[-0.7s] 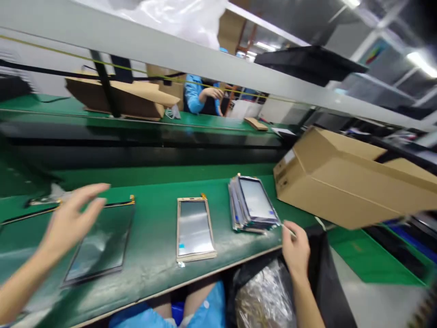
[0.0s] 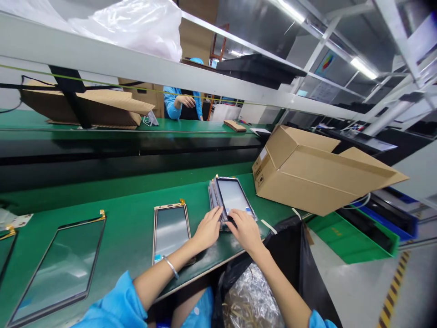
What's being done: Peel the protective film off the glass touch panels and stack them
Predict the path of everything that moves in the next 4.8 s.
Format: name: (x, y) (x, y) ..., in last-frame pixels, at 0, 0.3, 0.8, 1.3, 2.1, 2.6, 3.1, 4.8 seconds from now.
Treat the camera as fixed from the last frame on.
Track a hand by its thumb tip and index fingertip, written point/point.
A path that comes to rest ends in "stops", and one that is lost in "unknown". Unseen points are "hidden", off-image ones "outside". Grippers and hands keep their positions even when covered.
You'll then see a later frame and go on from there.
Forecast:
black-framed glass touch panel: (234, 198) (234, 197) (233, 195) (232, 193) (222, 204) (200, 211) (183, 216) (162, 275)
left hand: (219, 223)/(224, 208) (219, 226)/(225, 209) (224, 233)/(226, 211) (221, 230)/(226, 213) (214, 187)/(217, 187) (170, 199)/(194, 199) (152, 208)/(176, 202) (128, 294)/(143, 279)
right hand: (228, 221)/(227, 216) (228, 217)/(225, 218) (218, 205)/(223, 204) (225, 197)/(227, 202) (224, 211)/(227, 214) (189, 254)/(182, 244) (177, 256)/(172, 255) (232, 189)/(234, 196)

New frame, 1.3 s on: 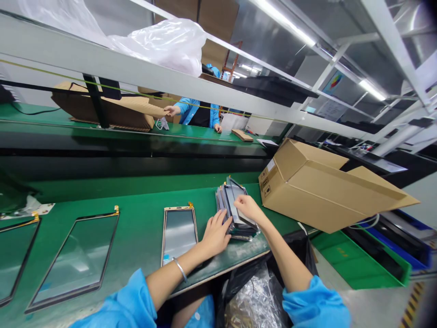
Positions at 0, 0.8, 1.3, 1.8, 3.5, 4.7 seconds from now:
black-framed glass touch panel: (240, 200) (231, 210) (214, 214) (199, 216) (179, 271) (153, 243)
clear protective film: hidden hidden hidden hidden (234, 209) (322, 273)
left hand: (229, 235)/(234, 219) (225, 193)/(227, 193) (187, 200)/(207, 202) (170, 207)/(190, 204) (148, 285)/(158, 274) (145, 234)/(152, 221)
right hand: (234, 204)/(235, 208) (235, 216)/(238, 220) (204, 253)/(198, 243) (195, 253)/(189, 252) (244, 195)/(246, 203) (340, 278)/(317, 279)

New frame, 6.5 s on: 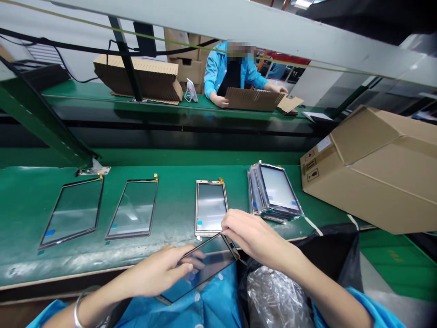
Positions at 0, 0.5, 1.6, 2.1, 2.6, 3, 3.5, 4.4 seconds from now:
black-framed glass touch panel: (198, 269) (185, 263) (196, 231) (201, 212) (202, 215) (212, 236) (199, 214) (135, 200)
thin adhesive backing strip: hidden (240, 244) (254, 265) hidden hidden hidden hidden hidden
left hand: (195, 266)/(208, 258) (187, 244)/(192, 241) (195, 219)/(198, 215) (193, 213)/(193, 197) (191, 219)/(196, 200) (195, 226)/(213, 220) (191, 221)/(193, 201) (132, 199)/(129, 194)
right hand: (225, 229)/(226, 239) (267, 244)/(268, 256) (260, 284)/(259, 291) (270, 266)/(266, 264) (233, 246)/(233, 254) (234, 205)/(235, 214) (236, 251)/(235, 249) (333, 267)/(329, 283)

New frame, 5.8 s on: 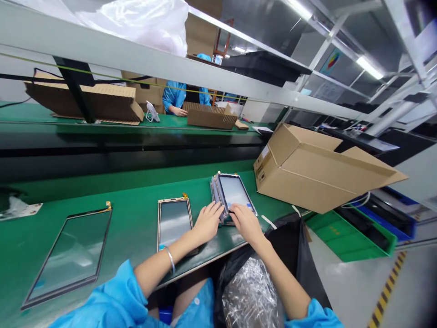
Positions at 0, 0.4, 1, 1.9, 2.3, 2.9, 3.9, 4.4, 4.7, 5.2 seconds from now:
black-framed glass touch panel: (236, 193) (236, 195) (236, 183) (221, 204) (183, 247) (177, 235) (179, 246) (175, 264) (186, 284) (162, 290)
clear protective film: hidden hidden hidden (220, 199) (221, 208) (224, 227) (261, 268) hidden hidden hidden
left hand: (216, 220)/(225, 208) (216, 222)/(226, 212) (231, 217)/(233, 205) (216, 225)/(213, 209) (154, 267)/(163, 254) (148, 266)/(157, 254) (162, 229)/(171, 218) (166, 242)/(167, 231) (176, 263)/(185, 254) (150, 282)/(167, 262)
right hand: (233, 213)/(228, 211) (231, 213)/(227, 214) (243, 202)/(240, 205) (228, 196)/(226, 201) unknown

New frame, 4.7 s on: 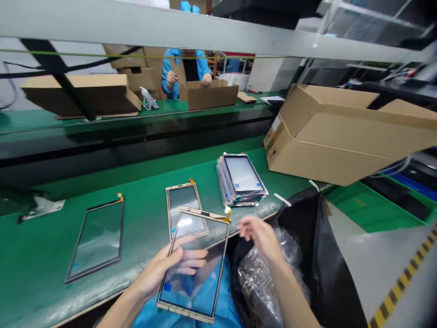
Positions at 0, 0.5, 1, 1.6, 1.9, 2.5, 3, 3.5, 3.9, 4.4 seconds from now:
black-framed glass touch panel: (195, 264) (169, 272) (157, 289) (157, 287) (158, 285) (152, 276) (156, 284) (158, 229) (165, 228) (176, 236)
thin adhesive backing strip: hidden hidden hidden hidden hidden (210, 216) (198, 211) hidden hidden hidden
left hand: (183, 247)/(193, 237) (157, 266)/(175, 246) (153, 285)/(173, 263) (154, 285)/(175, 263) (154, 284)/(173, 260) (150, 264)/(169, 247) (157, 271)/(175, 253) (145, 227)/(155, 214) (151, 237)/(157, 216) (158, 235)/(174, 222)
right hand: (256, 216)/(247, 223) (205, 223)/(209, 239) (180, 236)/(182, 243) (186, 235)/(185, 240) (188, 237)/(190, 244) (224, 217)/(222, 216) (188, 242)/(189, 250) (276, 258)/(272, 261) (199, 253)/(200, 257) (180, 229)/(182, 238)

